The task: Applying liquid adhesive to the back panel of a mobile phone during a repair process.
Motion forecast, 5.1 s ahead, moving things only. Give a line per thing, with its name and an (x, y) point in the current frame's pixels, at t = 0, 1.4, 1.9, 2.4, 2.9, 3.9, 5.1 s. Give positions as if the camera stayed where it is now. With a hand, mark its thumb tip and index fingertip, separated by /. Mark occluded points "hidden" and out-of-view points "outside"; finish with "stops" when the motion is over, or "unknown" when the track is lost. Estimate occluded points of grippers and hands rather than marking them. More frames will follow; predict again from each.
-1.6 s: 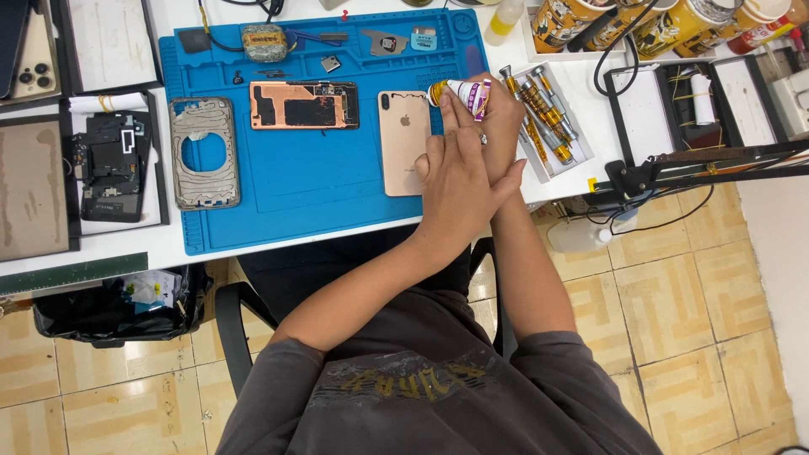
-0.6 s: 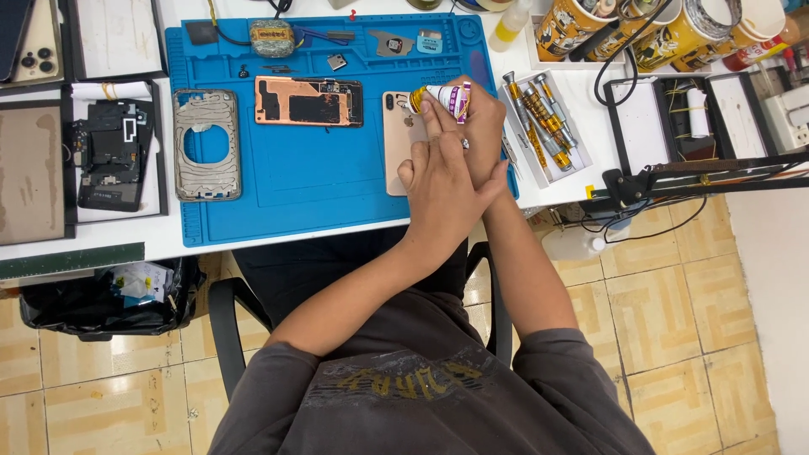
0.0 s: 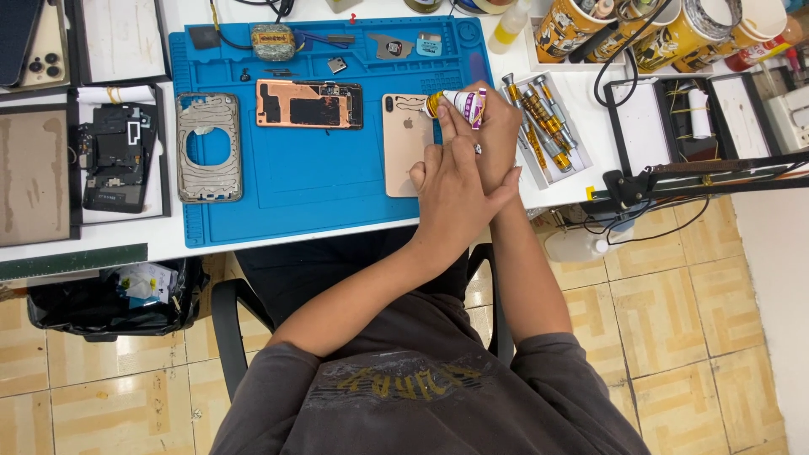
white and purple glue tube: (460, 105) (441, 109) (425, 112) (434, 118) (451, 117) (463, 132) (455, 133)
small silvery glue cap: (478, 148) (462, 154) (453, 158) (459, 163) (471, 162) (482, 178) (475, 178)
left hand: (513, 173)/(473, 145) (498, 170)/(457, 152) (491, 168)/(447, 154) (496, 176)/(454, 162) (507, 178)/(462, 158) (516, 197)/(474, 172) (509, 199)/(468, 176)
right hand: (441, 99)/(459, 113) (421, 103)/(438, 116) (405, 109)/(419, 114) (414, 115)/(425, 118) (431, 112)/(445, 118) (444, 128)/(455, 131) (436, 128)/(447, 133)

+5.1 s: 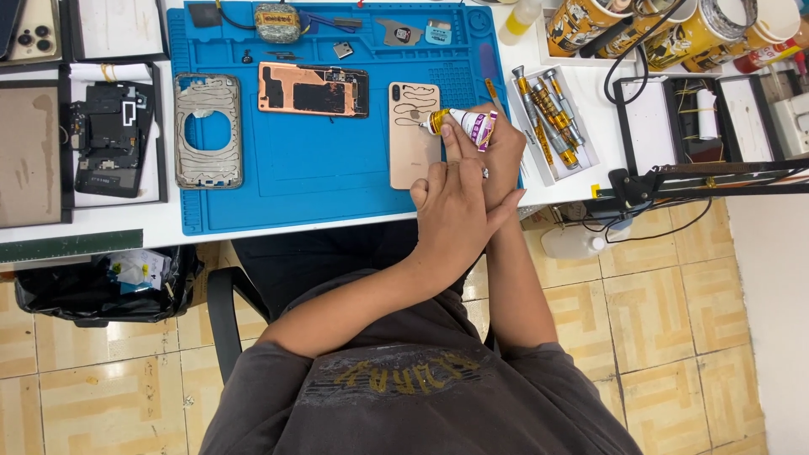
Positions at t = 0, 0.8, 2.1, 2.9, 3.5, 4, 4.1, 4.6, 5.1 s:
white and purple glue tube: (466, 125) (479, 137) (475, 141) (459, 148) (437, 141) (439, 126) (437, 125) (439, 131) (442, 141)
small silvery glue cap: (485, 173) (493, 187) (489, 192) (478, 199) (386, 109) (395, 96) (397, 93) (393, 95) (399, 98)
left hand: (519, 195)/(478, 171) (528, 211)/(486, 180) (524, 215)/(483, 186) (516, 225)/(470, 193) (405, 142)/(389, 123) (418, 142)/(400, 108) (420, 140)/(402, 106) (422, 136)/(391, 115) (424, 142)/(403, 111)
right hand: (446, 120)/(458, 126) (460, 132)/(470, 137) (453, 135)/(463, 142) (439, 144)/(451, 148) (416, 144)/(425, 137) (419, 135)/(445, 128) (417, 135)/(439, 123) (415, 136)/(437, 130) (420, 142)/(437, 136)

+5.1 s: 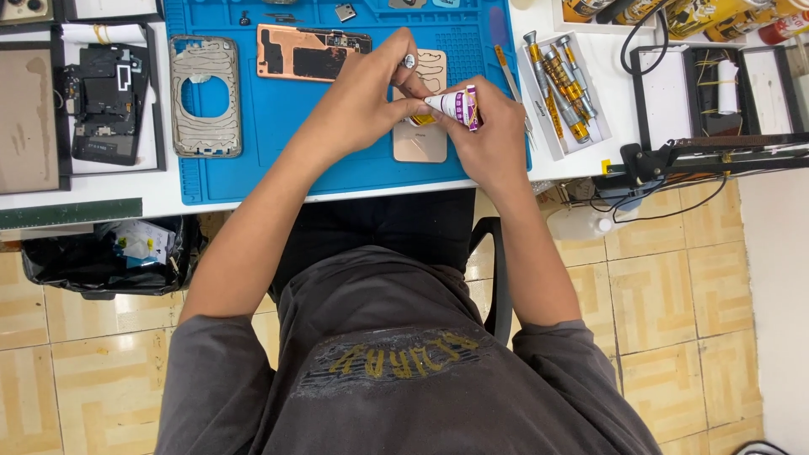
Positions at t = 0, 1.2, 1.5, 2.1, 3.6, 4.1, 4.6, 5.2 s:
white and purple glue tube: (453, 107) (502, 116) (488, 122) (460, 127) (466, 135) (462, 144) (496, 149) (492, 159)
small silvery glue cap: (408, 61) (475, 61) (459, 66) (421, 72) (432, 87) (426, 96) (470, 100) (463, 111)
left hand: (433, 109)/(412, 74) (487, 115)/(471, 79) (469, 115)/(447, 85) (440, 129)/(417, 93) (444, 134)/(427, 104) (441, 143)/(429, 111) (478, 146)/(469, 116) (474, 153)/(458, 128)
right hand: (429, 109)/(447, 102) (476, 113)/(498, 114) (463, 120)/(481, 119) (436, 129)/(455, 123) (440, 134)/(458, 131) (437, 144)/(454, 141) (472, 145)/(490, 142) (467, 154)/(484, 153)

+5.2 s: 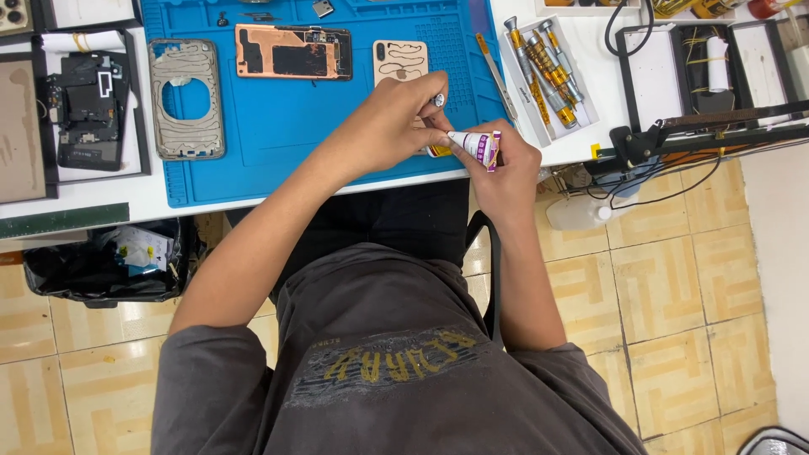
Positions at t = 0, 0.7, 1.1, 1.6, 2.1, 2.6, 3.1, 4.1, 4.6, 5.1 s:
white and purple glue tube: (471, 147) (434, 140) (437, 144) (482, 138) (531, 151) (477, 51) (466, 46) (467, 63) (465, 67) (467, 87)
small silvery glue cap: (439, 100) (390, 97) (392, 103) (376, 89) (386, 183) (460, 122) (468, 89) (471, 106) (470, 113) (470, 130)
left hand: (453, 142)/(435, 117) (410, 135)/(377, 119) (414, 139)/(392, 123) (431, 141)/(387, 106) (387, 183)/(395, 200) (514, 155)/(471, 141) (514, 115)/(468, 76) (507, 130)/(479, 101) (505, 137)/(462, 90) (504, 154)/(481, 126)
right hand: (447, 143)/(464, 142) (412, 142)/(429, 135) (413, 145)/(431, 141) (456, 139)/(476, 125) (517, 145)/(521, 134) (455, 46)/(466, 40) (444, 42)/(455, 38) (446, 55)/(458, 56) (443, 62)/(456, 60) (446, 80)/(459, 80)

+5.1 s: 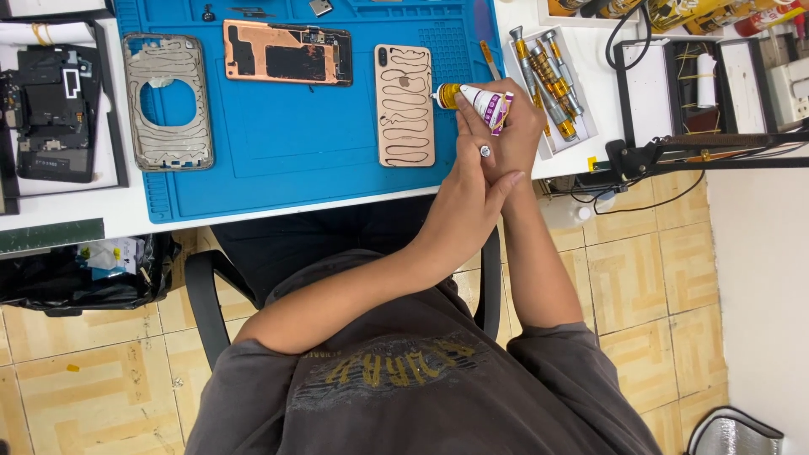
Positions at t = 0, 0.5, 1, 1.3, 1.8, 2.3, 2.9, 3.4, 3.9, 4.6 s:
white and purple glue tube: (479, 104) (485, 123) (486, 145) (487, 160) (499, 163) (428, 65) (423, 79) (426, 101) (436, 126) (428, 145)
small silvery glue cap: (484, 150) (490, 170) (491, 193) (494, 211) (497, 228) (428, 113) (428, 126) (434, 151) (442, 188) (439, 201)
left hand: (519, 177)/(494, 146) (519, 192)/(497, 172) (514, 217)/(499, 200) (517, 244)/(501, 221) (525, 263)/(503, 234) (475, 147)/(439, 109) (476, 159)/(442, 134) (475, 184)/(448, 155) (475, 215)/(451, 190) (477, 235)/(454, 210)
right hand: (458, 95)/(471, 95) (462, 116)/(473, 113) (462, 140)/(473, 131) (464, 154)/(473, 146) (470, 158)/(481, 149) (402, 61)/(425, 71) (399, 74)/(419, 80) (401, 99)/(422, 105) (413, 125)/(422, 118) (403, 144)/(421, 145)

